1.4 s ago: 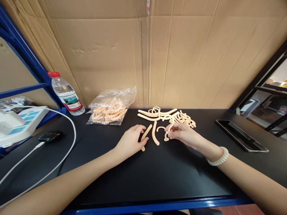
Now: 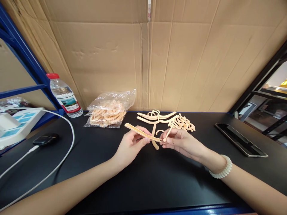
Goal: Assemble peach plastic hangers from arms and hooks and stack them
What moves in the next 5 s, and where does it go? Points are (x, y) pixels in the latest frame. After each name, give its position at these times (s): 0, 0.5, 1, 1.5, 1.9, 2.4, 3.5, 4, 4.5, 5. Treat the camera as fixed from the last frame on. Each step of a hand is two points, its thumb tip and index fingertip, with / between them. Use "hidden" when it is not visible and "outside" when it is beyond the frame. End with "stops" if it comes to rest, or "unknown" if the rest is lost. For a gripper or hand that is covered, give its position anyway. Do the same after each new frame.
peach plastic hanger arm: (143, 134) (145, 139) (146, 142) (146, 141) (145, 141) (143, 139) (140, 140) (141, 142) (140, 137) (139, 137)
peach plastic hanger hook: (170, 129) (170, 131) (171, 132) (172, 130) (172, 130) (179, 133) (170, 130) (168, 129) (173, 126) (171, 130)
left hand: (151, 138)/(150, 136) (153, 142)/(152, 141) (155, 145)/(154, 143) (155, 147)/(154, 144) (154, 146)/(153, 143) (153, 144)/(150, 141) (148, 140)/(150, 141) (151, 144)/(151, 144) (150, 139)/(148, 138) (153, 145)/(145, 139)
right hand: (166, 140)/(164, 139) (164, 145)/(164, 143) (163, 146)/(165, 144) (162, 145)/(165, 144) (161, 145)/(165, 145) (162, 144)/(164, 143) (164, 143)/(160, 140) (162, 146)/(161, 146) (164, 141)/(163, 139) (162, 146)/(156, 141)

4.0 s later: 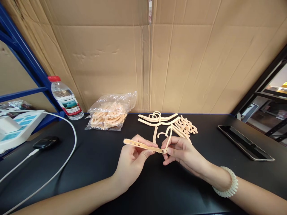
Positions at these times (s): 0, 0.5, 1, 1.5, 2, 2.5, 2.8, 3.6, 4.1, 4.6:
peach plastic hanger arm: (143, 146) (142, 140) (141, 140) (142, 145) (141, 148) (139, 145) (140, 144) (136, 142) stops
peach plastic hanger hook: (171, 133) (176, 129) (174, 133) (171, 135) (175, 135) (177, 136) (176, 134) (162, 130) stops
peach plastic hanger arm: hidden hidden hidden hidden hidden hidden hidden (180, 133) (177, 127) (170, 129)
left hand: (154, 148)/(154, 148) (152, 143)/(150, 142) (156, 149)/(147, 143) (157, 152)/(148, 150) (159, 153)/(148, 152) (160, 150)/(146, 149) (160, 150)/(153, 148) (158, 147)/(153, 149) (155, 144)/(151, 147) (159, 149)/(155, 143)
right hand: (164, 150)/(164, 150) (167, 145)/(166, 142) (165, 150)/(159, 145) (163, 154)/(162, 150) (162, 152)/(163, 150) (162, 150)/(159, 148) (161, 150)/(159, 143) (183, 137)/(189, 139) (176, 130)/(181, 139) (167, 145)/(164, 140)

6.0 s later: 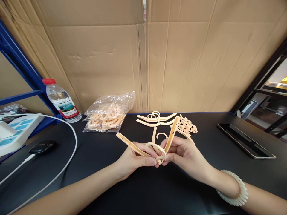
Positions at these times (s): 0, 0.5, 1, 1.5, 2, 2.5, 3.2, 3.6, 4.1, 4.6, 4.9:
peach plastic hanger arm: (135, 149) (134, 150) (133, 151) (134, 151) (130, 142) (132, 140) (145, 120) stops
peach plastic hanger hook: (160, 148) (160, 147) (158, 140) (157, 138) (152, 128) (151, 123) (159, 108) (160, 108) (159, 114) stops
peach plastic hanger arm: (171, 139) (175, 137) (174, 140) (175, 139) (168, 135) (169, 133) (168, 118) (168, 117) (169, 119) stops
left hand: (159, 163)/(160, 161) (161, 159)/(161, 157) (160, 157)/(157, 158) (160, 154)/(156, 156) (153, 144)/(151, 142) (147, 138)/(147, 136) (142, 118)/(140, 118) (142, 116)/(141, 113) (142, 125)/(142, 122) (145, 148)/(148, 145) (144, 151)/(147, 147)
right hand: (161, 157)/(160, 150) (162, 157)/(165, 152) (161, 158)/(165, 152) (160, 155)/(165, 149) (170, 131)/(169, 131) (176, 123)/(176, 122) (176, 107)/(175, 107) (174, 111)/(174, 110) (186, 114)/(186, 113) (231, 135)/(243, 132) (228, 135)/(239, 127)

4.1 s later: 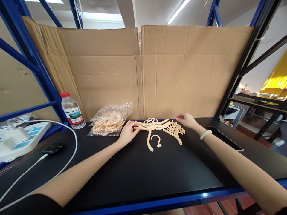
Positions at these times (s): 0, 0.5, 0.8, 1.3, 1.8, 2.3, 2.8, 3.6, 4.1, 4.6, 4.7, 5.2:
peach plastic hanger arm: (148, 140) (148, 140) (148, 140) (148, 140) (149, 143) (151, 148) (150, 150) (142, 144) (136, 140) (138, 139) (137, 139) (134, 143)
peach plastic hanger hook: (158, 137) (158, 137) (158, 137) (158, 137) (158, 137) (158, 136) (155, 129) (159, 132) (162, 133) (160, 135) (160, 135) (164, 134)
left hand: (139, 128)/(139, 126) (141, 145)/(143, 143) (140, 148)/(143, 145) (140, 148)/(143, 144) (146, 151)/(153, 145) (152, 160)/(157, 161) (149, 155)/(152, 156) (147, 148)/(149, 150) (139, 141)/(145, 138) (146, 142)/(136, 124) (148, 144)/(147, 139) (147, 148)/(146, 145)
right hand: (175, 119)/(176, 118) (212, 135)/(222, 133) (210, 135)/(219, 129) (209, 135)/(219, 129) (156, 142)/(166, 145) (159, 139)/(164, 141) (157, 133)/(161, 136) (153, 134)/(156, 138) (151, 141)/(154, 141) (149, 144)/(152, 144) (149, 145)/(151, 145) (153, 143)/(154, 143)

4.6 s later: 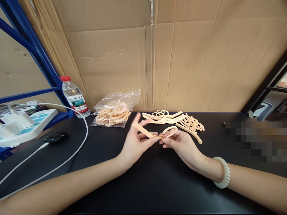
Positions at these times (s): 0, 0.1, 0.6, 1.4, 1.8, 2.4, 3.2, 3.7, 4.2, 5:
peach plastic hanger arm: (146, 133) (145, 133) (142, 138) (143, 144) (144, 145) (142, 147) (142, 144) (141, 147) (137, 143) (138, 143)
peach plastic hanger hook: (174, 129) (174, 129) (178, 128) (170, 131) (169, 129) (170, 131) (170, 129) (164, 132) (158, 129) (159, 128)
left hand: (157, 138)/(144, 114) (159, 140)/(157, 133) (158, 146)/(156, 141) (161, 151)/(159, 147) (163, 152)/(160, 148) (163, 153)/(159, 151) (164, 150)/(157, 150) (166, 156)/(155, 156) (161, 151)/(160, 148) (162, 148)/(160, 146)
right hand: (161, 140)/(165, 141) (161, 141)/(164, 142) (167, 139)/(167, 139) (163, 145)/(165, 148) (162, 145)/(165, 148) (164, 147)/(167, 150) (163, 144)/(163, 149) (160, 149)/(163, 145) (175, 127)/(174, 124) (193, 135)/(203, 139)

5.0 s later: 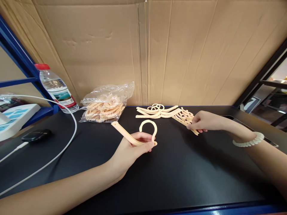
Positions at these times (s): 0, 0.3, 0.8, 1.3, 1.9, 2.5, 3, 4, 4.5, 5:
peach plastic hanger arm: (131, 139) (130, 139) (130, 139) (132, 138) (131, 138) (132, 141) (133, 141) (133, 140) (132, 137) (127, 131)
peach plastic hanger hook: (153, 124) (152, 123) (153, 124) (150, 127) (151, 127) (152, 140) (152, 142) (156, 130) (153, 126) (161, 126)
peach plastic hanger arm: (187, 124) (174, 122) (163, 126) (171, 132) (171, 128) (173, 130) (171, 134) (174, 132) (174, 131) (167, 134)
left hand: (157, 145)/(154, 142) (157, 144)/(154, 141) (157, 144)/(155, 141) (158, 146)/(155, 144) (156, 145)/(156, 143) (158, 151)/(159, 150) (159, 157)/(160, 155) (158, 148)/(161, 147) (157, 145)/(157, 145) (148, 138)/(149, 138)
right hand: (188, 129)/(198, 133) (176, 126)/(185, 135) (166, 139)/(164, 137) (160, 149)/(157, 143) (162, 143)/(161, 139) (162, 145)/(161, 141) (160, 152)/(159, 147) (160, 147)/(162, 144) (161, 140)/(161, 142) (175, 122)/(174, 122)

